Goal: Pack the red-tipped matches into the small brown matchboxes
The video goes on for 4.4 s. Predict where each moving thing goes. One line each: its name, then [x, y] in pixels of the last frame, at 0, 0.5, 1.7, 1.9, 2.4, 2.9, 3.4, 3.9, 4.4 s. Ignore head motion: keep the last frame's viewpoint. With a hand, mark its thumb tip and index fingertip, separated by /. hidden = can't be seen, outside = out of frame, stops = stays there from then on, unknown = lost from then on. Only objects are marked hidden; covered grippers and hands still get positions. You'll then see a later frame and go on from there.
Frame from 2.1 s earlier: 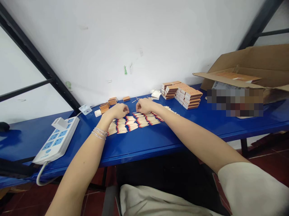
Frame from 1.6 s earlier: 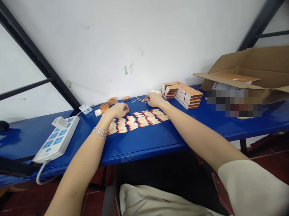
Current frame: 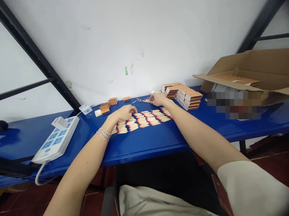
red-tipped match: hidden hidden [148, 100] [142, 99] [135, 102] [135, 102] [140, 98] [164, 107] [164, 108]
red-tipped match: hidden hidden hidden hidden [133, 102] [133, 102] [131, 101] [131, 102] [125, 101]
left hand: [132, 112]/[137, 113] [131, 112]/[135, 113] [131, 110]/[134, 111] [133, 107]/[134, 105] [134, 103]/[133, 105] [135, 104]/[133, 106] [133, 105]/[132, 107] [132, 107]/[133, 107] [126, 105]/[127, 104]
right hand: [152, 103]/[150, 101] [154, 103]/[152, 103] [151, 102]/[148, 102] [143, 101]/[142, 102] [135, 105]/[136, 105] [134, 106]/[135, 106] [143, 102]/[142, 101] [166, 109]/[166, 107] [157, 106]/[155, 104]

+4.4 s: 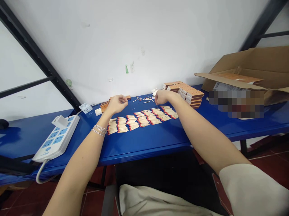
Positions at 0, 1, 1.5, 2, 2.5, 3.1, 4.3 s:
red-tipped match: [125, 100] [113, 118] [113, 118] [113, 118] hidden hidden hidden
red-tipped match: hidden hidden hidden hidden [126, 108] [130, 115] [130, 115]
left hand: [127, 104]/[127, 103] [114, 117]/[116, 116] [115, 115]/[118, 113] [118, 112]/[119, 110] [117, 106]/[120, 106] stops

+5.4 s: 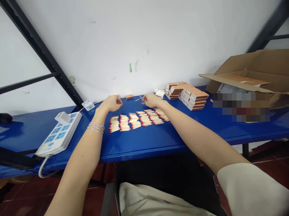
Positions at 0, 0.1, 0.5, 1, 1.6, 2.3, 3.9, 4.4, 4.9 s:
red-tipped match: [144, 103] [141, 105] [138, 111] [139, 111] hidden hidden hidden hidden hidden
red-tipped match: hidden hidden hidden [145, 106] [148, 105] [148, 99] hidden hidden hidden
red-tipped match: hidden hidden hidden hidden hidden hidden [152, 100] [160, 103] hidden
right hand: [146, 103]/[142, 102] [144, 105]/[139, 104] [140, 110]/[136, 109] [146, 104]/[145, 103] [150, 105]/[148, 105] [152, 103]/[148, 101] [152, 100]/[153, 98] [163, 103]/[162, 100] unknown

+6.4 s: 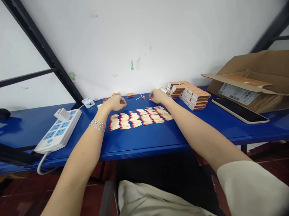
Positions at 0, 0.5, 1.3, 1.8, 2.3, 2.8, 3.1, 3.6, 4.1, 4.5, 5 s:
red-tipped match: [150, 99] [146, 104] [129, 99] [124, 106] [115, 114] [115, 114] [115, 114] [115, 114] hidden hidden hidden
red-tipped match: hidden hidden [132, 99] [130, 100] [127, 105] [123, 111] [124, 114] [124, 114] hidden hidden hidden
red-tipped match: hidden hidden hidden hidden hidden hidden hidden [143, 98] [144, 97] [133, 110] [135, 111]
left hand: [124, 106]/[126, 106] [126, 106]/[128, 106] [132, 104]/[132, 103] [122, 107]/[123, 106] [114, 112]/[116, 112] [116, 110]/[118, 110] [117, 111]/[120, 110] [119, 110]/[121, 109] [119, 110]/[121, 109] [122, 109]/[125, 108] [132, 110]/[134, 110]
right hand: [153, 100]/[150, 98] [149, 104]/[146, 103] [134, 103]/[131, 103] [133, 101]/[130, 102] [128, 105]/[126, 106] [125, 111]/[124, 111] [134, 104]/[133, 103] [145, 100]/[147, 97] [145, 99]/[145, 98] [137, 110]/[136, 110] [140, 108]/[139, 109]

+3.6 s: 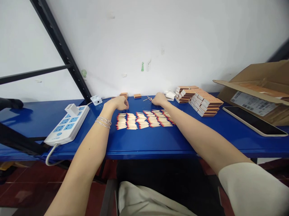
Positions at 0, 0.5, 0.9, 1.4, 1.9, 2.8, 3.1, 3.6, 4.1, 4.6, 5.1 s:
red-tipped match: [150, 100] [151, 99] [140, 110] [142, 112] [140, 113] hidden hidden hidden hidden hidden hidden
red-tipped match: hidden hidden hidden hidden hidden [147, 105] [150, 111] [147, 113] hidden hidden hidden
red-tipped match: hidden hidden hidden hidden hidden hidden [149, 99] [149, 100] [155, 104] [154, 103] [163, 108]
left hand: [126, 110]/[128, 109] [126, 109]/[128, 109] [129, 108]/[131, 108] [139, 111]/[141, 111] [137, 112]/[139, 113] [134, 108]/[136, 108] stops
right hand: [152, 102]/[154, 99] [152, 101]/[153, 100] [144, 111]/[142, 111] [147, 110]/[146, 110] [148, 106]/[146, 105] [149, 104]/[148, 104] [149, 109]/[148, 110] [153, 99]/[150, 99] [161, 104]/[158, 106] [155, 103]/[155, 104] [163, 105]/[163, 106]

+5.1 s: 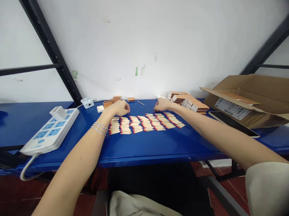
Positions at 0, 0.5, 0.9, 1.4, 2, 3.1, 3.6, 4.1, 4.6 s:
red-tipped match: [142, 104] [142, 104] [147, 103] [169, 111] hidden hidden hidden hidden hidden
red-tipped match: [139, 102] [139, 102] [139, 102] [139, 102] [139, 102] [114, 114] hidden hidden hidden
left hand: [128, 112]/[128, 112] [127, 112]/[128, 112] [127, 111]/[128, 112] [129, 111]/[129, 112] [113, 120]/[113, 116] [109, 138]/[104, 125] [113, 133]/[112, 117] [114, 133]/[118, 122] [112, 134]/[116, 128]
right hand: [156, 110]/[156, 111] [153, 107]/[152, 107] [150, 104]/[149, 104] [173, 109]/[170, 111] [140, 104]/[141, 103] [112, 116]/[116, 119] [116, 120]/[111, 123] [133, 114]/[130, 114] [132, 115]/[129, 116]

